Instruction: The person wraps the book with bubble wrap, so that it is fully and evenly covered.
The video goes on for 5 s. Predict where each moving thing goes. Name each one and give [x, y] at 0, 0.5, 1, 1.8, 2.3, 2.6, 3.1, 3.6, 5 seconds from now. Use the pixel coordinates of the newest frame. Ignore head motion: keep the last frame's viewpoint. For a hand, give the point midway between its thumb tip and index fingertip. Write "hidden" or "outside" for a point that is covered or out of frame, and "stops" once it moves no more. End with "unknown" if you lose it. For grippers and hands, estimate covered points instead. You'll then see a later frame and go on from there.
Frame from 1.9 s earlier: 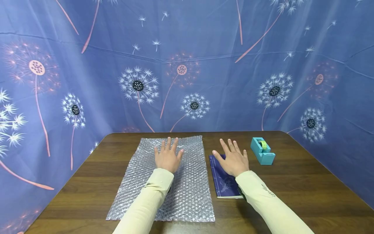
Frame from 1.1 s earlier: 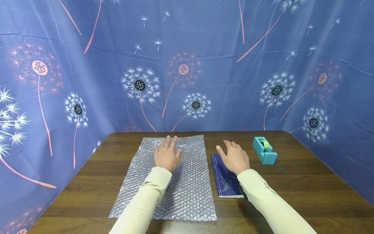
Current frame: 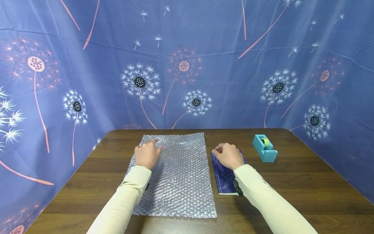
left hand: [161, 144] [142, 148] [136, 157] [131, 170] [134, 169] [135, 168] [138, 163] [159, 153] [215, 164]
right hand: [218, 152] [215, 157] [211, 162] [212, 176] [212, 180] [213, 181] [215, 178] [224, 169] [247, 167]

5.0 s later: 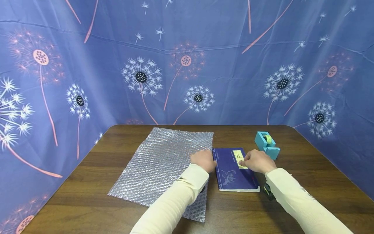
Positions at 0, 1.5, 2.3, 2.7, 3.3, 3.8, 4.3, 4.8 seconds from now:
dark blue book with yellow label: [234, 168] [234, 168] [237, 166] [235, 163] [234, 163] [235, 161] [230, 158] [217, 154]
left hand: [216, 161] [223, 164] [226, 165] [223, 166] [223, 167] [224, 165] [217, 159] [204, 154]
right hand: [248, 165] [251, 169] [251, 167] [249, 163] [251, 162] [252, 160] [248, 156] [236, 153]

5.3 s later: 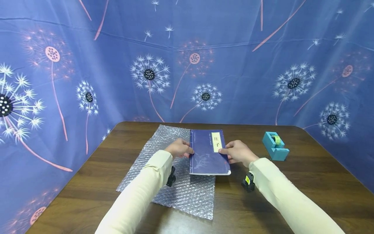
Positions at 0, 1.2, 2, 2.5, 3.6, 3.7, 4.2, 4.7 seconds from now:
clear bubble wrap sheet: [178, 168] [178, 168] [178, 168] [178, 168] [191, 172] [193, 173] [205, 173] [212, 173]
dark blue book with yellow label: [209, 151] [184, 154] [182, 158] [181, 159] [193, 160] [194, 160] [206, 160] [213, 161]
left hand: [195, 150] [173, 153] [172, 158] [171, 158] [172, 167] [174, 166] [186, 164] [194, 164]
right hand: [227, 151] [200, 158] [198, 162] [202, 158] [220, 167] [222, 167] [234, 170] [241, 170]

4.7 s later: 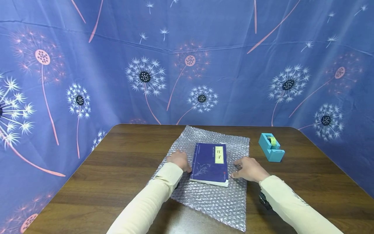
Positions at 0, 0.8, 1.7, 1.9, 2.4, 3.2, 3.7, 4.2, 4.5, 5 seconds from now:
clear bubble wrap sheet: [208, 175] [207, 176] [207, 173] [206, 170] [206, 163] stops
left hand: [190, 167] [202, 178] [200, 197] [201, 194] [205, 180] [210, 176] [219, 175] stops
right hand: [237, 172] [240, 191] [242, 199] [239, 195] [237, 181] [233, 175] [234, 174] [251, 166] [250, 171] [248, 166]

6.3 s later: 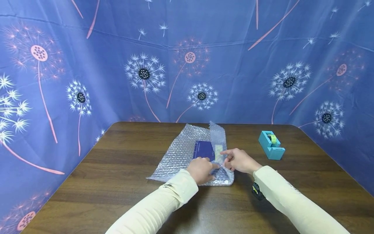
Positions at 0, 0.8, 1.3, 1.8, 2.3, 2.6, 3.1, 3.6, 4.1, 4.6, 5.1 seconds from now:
clear bubble wrap sheet: [199, 157] [197, 158] [197, 157] [197, 157] [195, 159] [195, 159] [196, 159] [196, 159] [198, 159] [207, 159] [210, 158]
left hand: [221, 175] [216, 178] [217, 176] [209, 168] [170, 155] [163, 160] [166, 168] [162, 171] [174, 163] [201, 164] [217, 172]

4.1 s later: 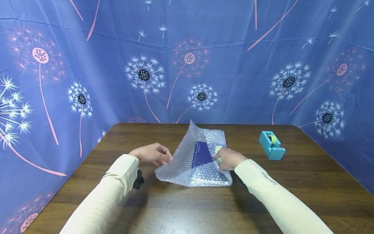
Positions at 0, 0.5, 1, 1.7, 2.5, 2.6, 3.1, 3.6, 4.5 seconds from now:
clear bubble wrap sheet: [198, 159] [206, 159] [210, 158] [211, 158] [211, 161] [212, 163] stops
dark blue book with yellow label: [208, 161] [208, 161] [208, 161] [208, 161] [214, 165] stops
left hand: [174, 163] [200, 164] [216, 172] [215, 173] [216, 173] [217, 174] stops
right hand: [223, 167] [222, 166] [223, 163] [222, 161] [223, 168] [223, 169] [224, 171] [223, 158] [227, 134]

